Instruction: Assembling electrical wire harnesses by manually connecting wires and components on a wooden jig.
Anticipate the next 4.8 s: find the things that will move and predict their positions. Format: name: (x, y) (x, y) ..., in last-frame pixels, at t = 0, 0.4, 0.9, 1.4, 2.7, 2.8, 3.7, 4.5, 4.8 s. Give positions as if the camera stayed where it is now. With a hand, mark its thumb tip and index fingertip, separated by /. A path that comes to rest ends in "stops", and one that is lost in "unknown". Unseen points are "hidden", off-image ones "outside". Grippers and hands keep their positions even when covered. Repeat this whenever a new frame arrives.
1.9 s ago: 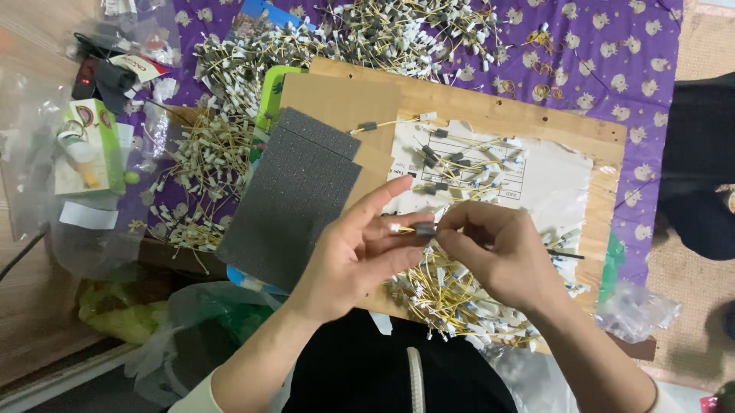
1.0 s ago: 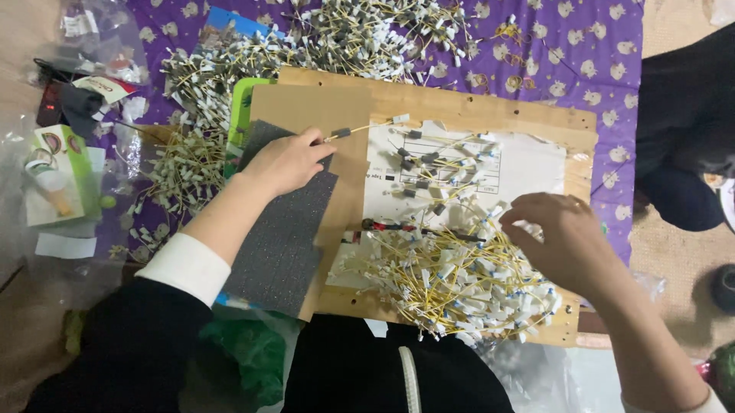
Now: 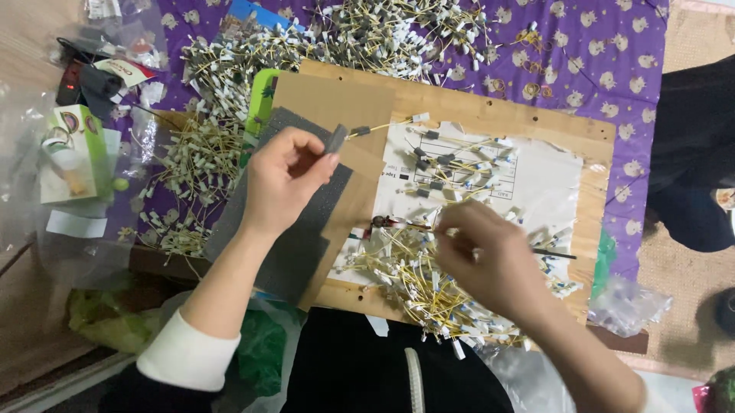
yellow wire with white connectors: (430, 231) (410, 225) (412, 226) (411, 226) (409, 224) (409, 225) (418, 228) hidden hidden
small gray foam strip: (335, 140) (379, 238) (402, 238) (406, 235) (407, 232) (404, 214) (419, 228) hidden hidden
left hand: (334, 158)/(324, 157) (378, 251)/(367, 251) (400, 249)/(393, 254) (404, 247)/(397, 252) (402, 232)/(410, 256) (378, 206)/(412, 227) (390, 214)/(408, 185) (329, 200)/(346, 171) (329, 201)/(346, 175)
right hand: (438, 241)/(436, 238) (420, 232)/(416, 222) (424, 234)/(417, 225) (424, 231)/(416, 226) (421, 226)/(418, 222) (427, 227)/(422, 226) (437, 233)/(435, 239) (485, 273)/(476, 274) (501, 295)/(507, 307)

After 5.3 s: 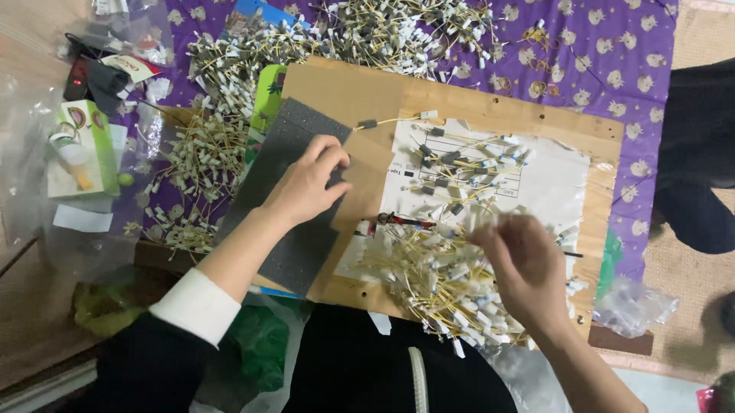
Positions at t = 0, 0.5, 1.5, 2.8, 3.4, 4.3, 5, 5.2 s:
yellow wire with white connectors: (465, 237) (454, 181) (410, 220) (424, 234) (425, 223) (423, 232) hidden hidden
small gray foam strip: (339, 169) (329, 158) (406, 232) (429, 233) (429, 233) (427, 232) hidden hidden
left hand: (345, 188)/(342, 168) (327, 165)/(309, 133) (402, 244)/(398, 241) (431, 253)/(428, 212) (425, 242)/(421, 209) (426, 245)/(423, 168) (393, 140)/(390, 102) (314, 141)/(330, 117)
right hand: (479, 235)/(481, 229) (464, 184)/(462, 175) (428, 230)/(423, 221) (439, 243)/(440, 241) (447, 230)/(449, 229) (439, 238)/(442, 249) (551, 281)/(536, 257) (552, 285)/(519, 268)

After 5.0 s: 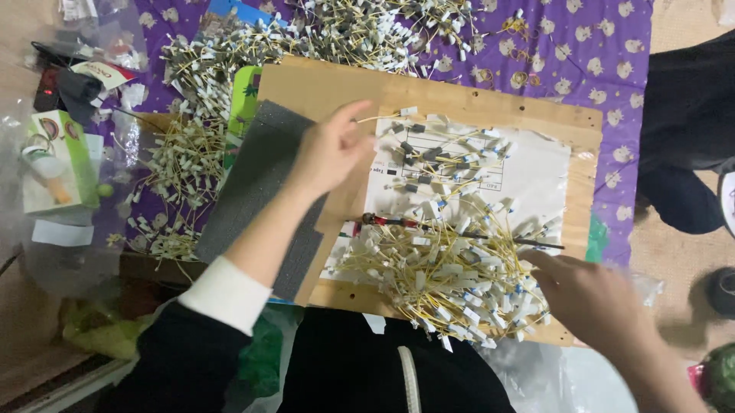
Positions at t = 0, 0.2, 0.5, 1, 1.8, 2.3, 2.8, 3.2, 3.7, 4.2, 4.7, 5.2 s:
gray foam sheet on brown backing: (291, 184) (289, 186) (285, 191) (286, 193) (281, 194) stops
yellow wire with white connectors: hidden hidden hidden (415, 200) (398, 221) (399, 223) (398, 223) (396, 222) (399, 229) (407, 242) (399, 241) (395, 238)
small gray foam strip: hidden hidden hidden hidden (305, 140) (365, 231) (394, 235) (392, 231) (401, 240) (405, 244) (403, 238) (407, 234)
left hand: (376, 141)/(371, 102) (296, 145)/(311, 120) (312, 152)/(334, 129) (315, 157)/(322, 140) (314, 161)/(303, 141) (368, 249)/(362, 236) (392, 246)/(390, 243) (395, 233)/(390, 245) (356, 212)/(402, 222) (359, 208)/(416, 229) (374, 219)/(394, 196) (404, 247)/(404, 222)
right hand: (541, 276)/(525, 252) (542, 279)/(509, 262) (505, 251)/(498, 241) (437, 213)/(415, 207) (409, 237)/(406, 221) (413, 234)/(409, 227) (413, 230)/(410, 226) (411, 228)/(406, 223) (426, 231)/(419, 232) (424, 247)/(422, 239) (431, 246)/(428, 244) (411, 246)/(410, 253)

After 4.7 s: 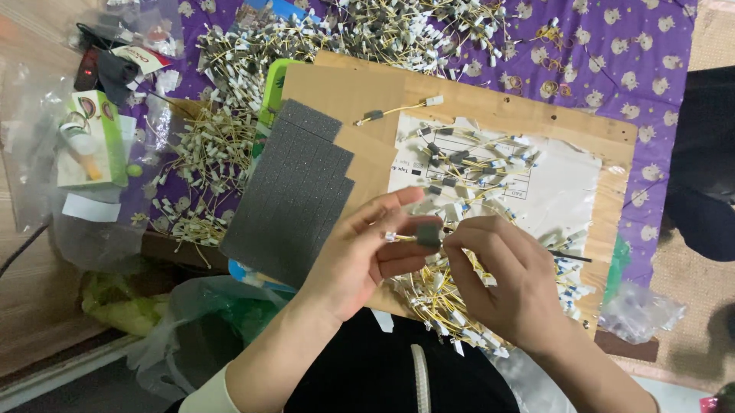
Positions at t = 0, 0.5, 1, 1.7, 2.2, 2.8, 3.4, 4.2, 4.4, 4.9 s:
yellow wire with white connectors: hidden hidden hidden (565, 300) (411, 216) (416, 219) (413, 221) (421, 227) (419, 228) (410, 231)
small gray foam strip: hidden hidden hidden (322, 119) (355, 181) (412, 229) (413, 229) (425, 230) (421, 228) (418, 229)
left hand: (400, 214)/(419, 193) (429, 243)/(431, 218) (329, 141)/(341, 124) (330, 143)/(312, 118) (351, 193)/(340, 187) (411, 240)/(403, 243) (402, 231)/(422, 255) (431, 250)/(409, 172) (384, 195)/(398, 167) (417, 246)/(417, 189)
right hand: (455, 244)/(453, 243) (433, 244)/(431, 251) (503, 165)/(497, 125) (580, 296)/(575, 286) (420, 222)/(419, 220) (431, 230)/(424, 219) (430, 223)/(429, 220) (443, 241)/(438, 238) (441, 239)/(434, 241) (422, 242)/(425, 253)

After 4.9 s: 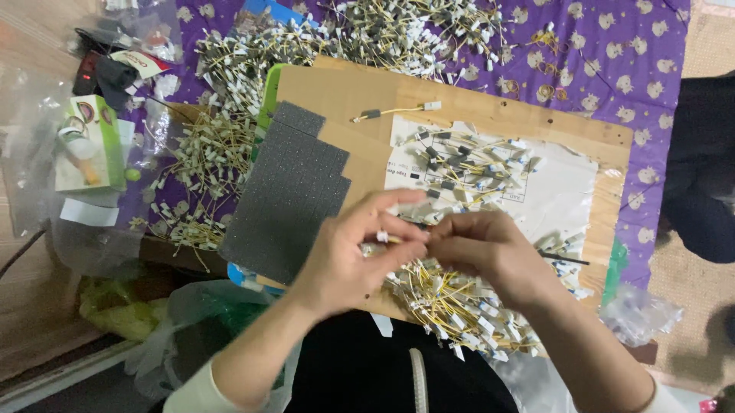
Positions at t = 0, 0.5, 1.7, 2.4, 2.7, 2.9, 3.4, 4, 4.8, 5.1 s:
yellow wire with white connectors: hidden hidden (513, 250) (421, 228) (417, 226) (418, 225) (418, 228) (425, 240) (426, 239) (426, 249)
small gray foam strip: hidden hidden (312, 120) (375, 229) (411, 239) (414, 237) (414, 232) (423, 225) (428, 237) (430, 249)
left hand: (424, 255)/(424, 198) (315, 148)/(327, 123) (319, 144)/(308, 126) (370, 239)/(364, 236) (408, 250)/(402, 254) (408, 248)/(403, 252) (416, 228)/(406, 240) (385, 208)/(434, 230) (409, 244)/(412, 182) (434, 268)/(423, 203)
right hand: (428, 250)/(430, 260) (555, 220)/(538, 218) (527, 266)/(523, 256) (435, 243)/(428, 229) (441, 243)/(430, 224) (441, 241)/(432, 225) (439, 243)/(429, 228) (443, 244)/(441, 242) (448, 249)/(445, 254) (446, 252)/(448, 260)

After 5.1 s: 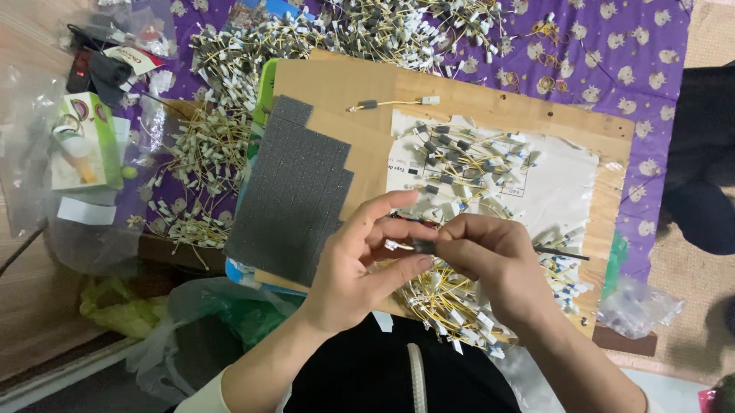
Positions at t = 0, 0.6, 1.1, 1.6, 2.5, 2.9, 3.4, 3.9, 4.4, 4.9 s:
yellow wire with white connectors: hidden hidden (454, 267) (444, 255) (402, 226) (410, 229) stops
small gray foam strip: hidden hidden (290, 128) (286, 118) (324, 172) (394, 249) (410, 241) stops
left hand: (428, 266)/(416, 199) (290, 142)/(313, 116) (294, 141)/(288, 126) (293, 140)/(276, 127) (324, 185)/(307, 182) (387, 256)/(387, 251) (404, 252)/(401, 246) (405, 250)/(402, 245) (407, 250)/(402, 246) (411, 235)/(403, 238)
right hand: (441, 249)/(443, 257) (503, 171)/(512, 128) (473, 272)/(458, 274) (447, 273)/(441, 268) (415, 226)/(409, 231) (424, 236)/(418, 227) stops

